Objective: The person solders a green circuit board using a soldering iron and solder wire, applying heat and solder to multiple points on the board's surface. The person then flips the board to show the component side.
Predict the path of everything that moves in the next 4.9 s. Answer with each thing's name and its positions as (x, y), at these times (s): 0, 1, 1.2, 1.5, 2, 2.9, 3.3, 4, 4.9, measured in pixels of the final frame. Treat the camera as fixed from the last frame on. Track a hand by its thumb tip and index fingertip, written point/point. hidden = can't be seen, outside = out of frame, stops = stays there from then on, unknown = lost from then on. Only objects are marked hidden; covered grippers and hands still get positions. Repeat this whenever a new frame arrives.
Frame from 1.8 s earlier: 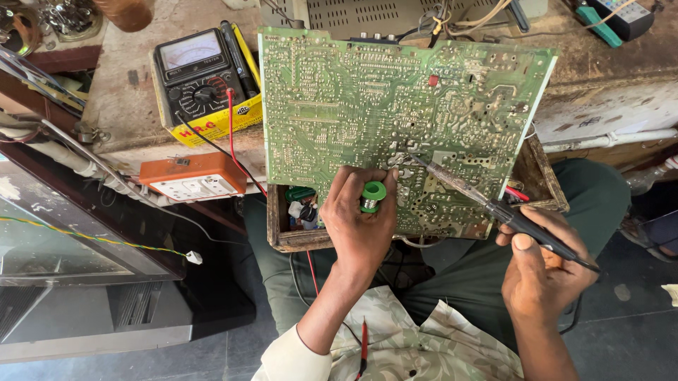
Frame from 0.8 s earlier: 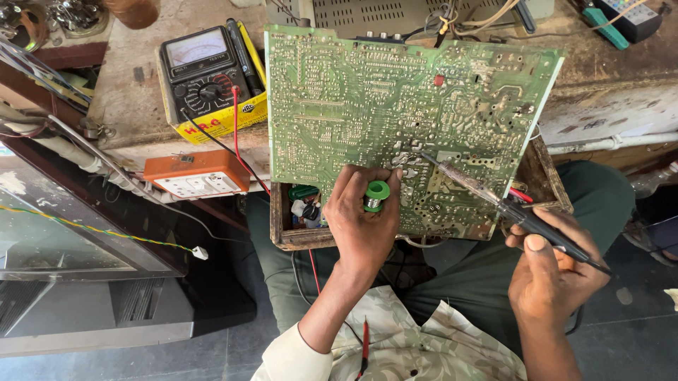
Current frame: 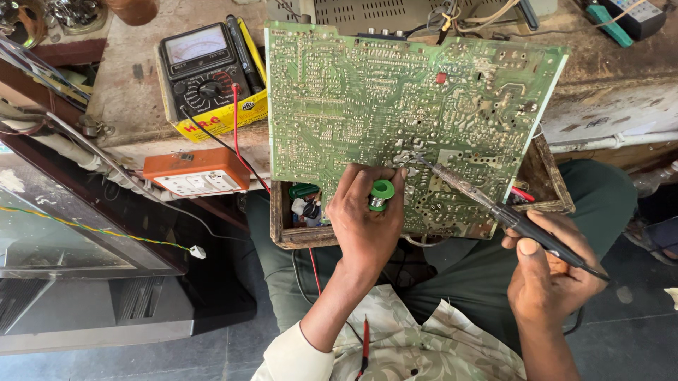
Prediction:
black-handled soldering iron: (506, 215) (510, 217) (507, 217) (514, 214) (539, 203) (518, 207) stops
green solder wire spool: (380, 194) (376, 198) (370, 207) (354, 213) (357, 208) (377, 198) stops
left hand: (402, 172)/(389, 177) (401, 176)/(387, 180) (396, 183)/(382, 188) (378, 189)/(367, 196) (379, 191)/(370, 193) (390, 181)/(383, 177) stops
right hand: (524, 239)/(532, 220) (523, 241)/(534, 221) (524, 241)/(533, 221) (527, 238)/(535, 216) (562, 230)/(569, 210) (540, 227)/(545, 211) stops

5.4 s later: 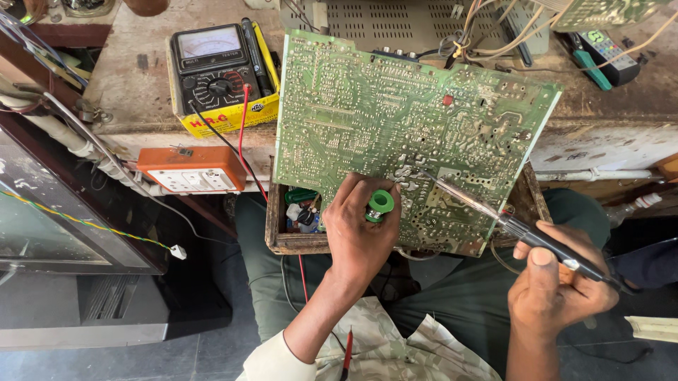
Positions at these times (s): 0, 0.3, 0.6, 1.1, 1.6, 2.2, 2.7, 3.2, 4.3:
green solder wire spool: (379, 205) (379, 205) (379, 205) (377, 204) (380, 203) (380, 202) (376, 204) (376, 204) (376, 239)
left hand: (395, 189)/(388, 185) (395, 190)/(388, 186) (394, 189)/(387, 185) (393, 188)/(385, 185) (395, 188)/(388, 184) (395, 188)/(387, 182) (393, 187)/(386, 183) (393, 189)/(385, 184) (397, 222)/(389, 218)
right hand: (541, 247)/(545, 230) (532, 245)/(539, 226) (540, 247)/(543, 228) (534, 247)/(538, 229) (528, 245)/(534, 225) stops

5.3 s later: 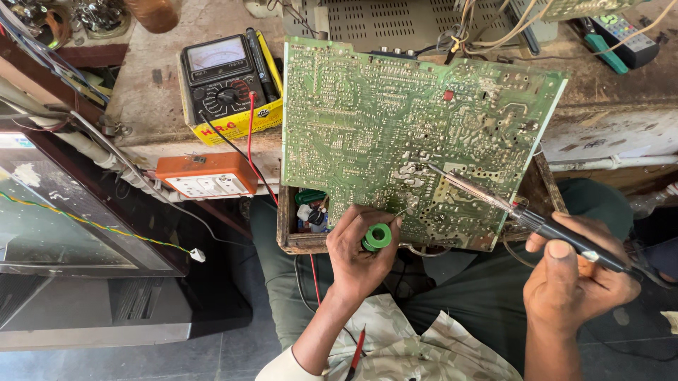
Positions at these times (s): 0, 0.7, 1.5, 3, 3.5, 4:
green solder wire spool: (377, 237) (376, 236) (375, 235) (399, 212) stops
left hand: (398, 220)/(389, 217) (397, 219)/(388, 216) (397, 219)/(388, 217) (411, 197)/(406, 190) stops

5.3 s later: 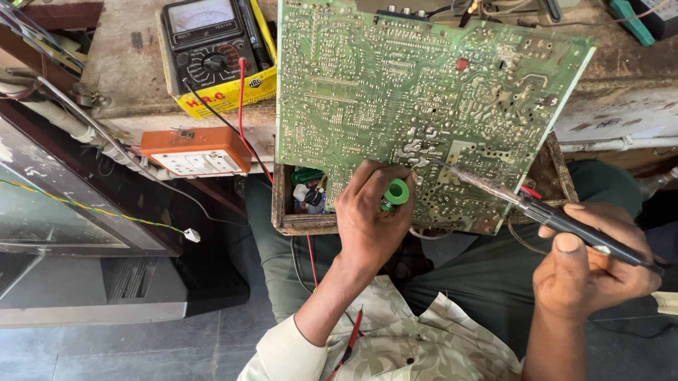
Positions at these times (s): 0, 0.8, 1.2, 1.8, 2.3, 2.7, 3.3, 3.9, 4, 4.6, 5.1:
green solder wire spool: (395, 195) (395, 194) (394, 193) (395, 191) (396, 191) (366, 199) (329, 206) stops
left hand: (409, 179)/(405, 171) (409, 178)/(404, 170) (408, 176)/(404, 169) (408, 175)/(404, 168) (411, 173)/(404, 168) (387, 175)/(377, 173) (349, 178)/(337, 181) stops
right hand: (566, 232)/(572, 213) (570, 233)/(577, 214) (560, 233)/(566, 212) (549, 231)/(557, 211) stops

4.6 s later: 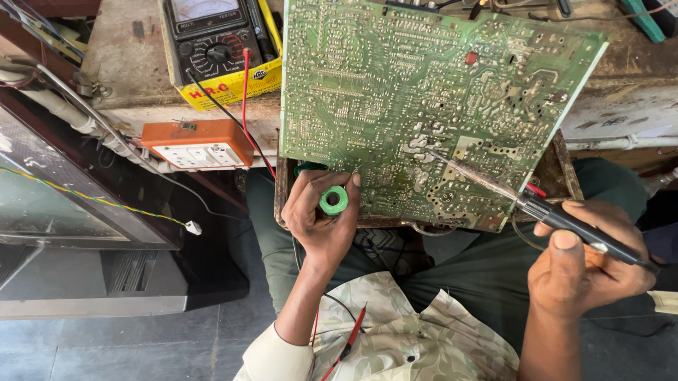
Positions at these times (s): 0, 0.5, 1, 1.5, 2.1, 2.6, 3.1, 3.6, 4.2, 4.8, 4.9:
black-handled soldering iron: (538, 207) (536, 208) (537, 210) (535, 210) (618, 212) outside (671, 131) (654, 166) (603, 177) (609, 168) (620, 166)
green solder wire spool: (334, 201) (334, 202) (334, 202) (334, 202) (338, 205) (439, 257) (457, 265) (481, 263) (547, 248) (557, 244) (548, 254)
left hand: (356, 176)/(345, 177) (355, 177)/(344, 178) (356, 178)/(346, 178) (356, 177)/(345, 177) (361, 179)/(352, 180) (470, 246)/(461, 242) (488, 259)/(483, 254) (517, 258)/(509, 249) (602, 252)/(584, 248) (612, 256)/(581, 240) (606, 257)/(559, 237)
right hand: (563, 229)/(571, 211) (561, 230)/(568, 210) (561, 232)/(570, 212) (556, 232)/(569, 214) (669, 246)/(664, 227) outside outside outside/(670, 211) (625, 240)/(635, 192) (614, 224)/(651, 180) (618, 220)/(655, 178)

